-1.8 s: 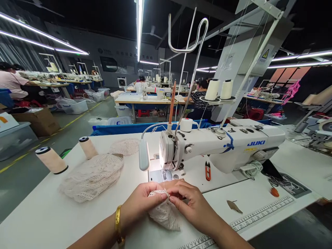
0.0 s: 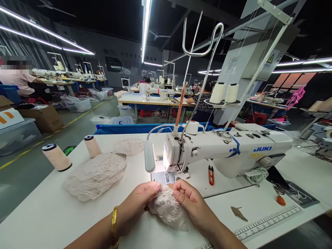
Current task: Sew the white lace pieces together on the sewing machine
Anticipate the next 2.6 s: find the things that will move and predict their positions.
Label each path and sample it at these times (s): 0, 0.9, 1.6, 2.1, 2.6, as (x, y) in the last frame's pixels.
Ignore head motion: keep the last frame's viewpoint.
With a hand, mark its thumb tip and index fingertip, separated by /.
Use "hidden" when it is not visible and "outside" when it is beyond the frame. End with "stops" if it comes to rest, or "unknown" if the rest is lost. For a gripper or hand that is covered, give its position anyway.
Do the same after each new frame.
white lace piece: (168, 207) (171, 207) (169, 211) (169, 218) (165, 221)
right hand: (175, 189)/(176, 197) (177, 186)/(177, 193) (176, 190)/(173, 188) (172, 197)/(172, 205) (172, 194)/(176, 203)

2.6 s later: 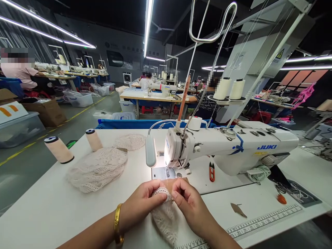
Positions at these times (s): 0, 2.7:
white lace piece: (164, 214) (157, 219)

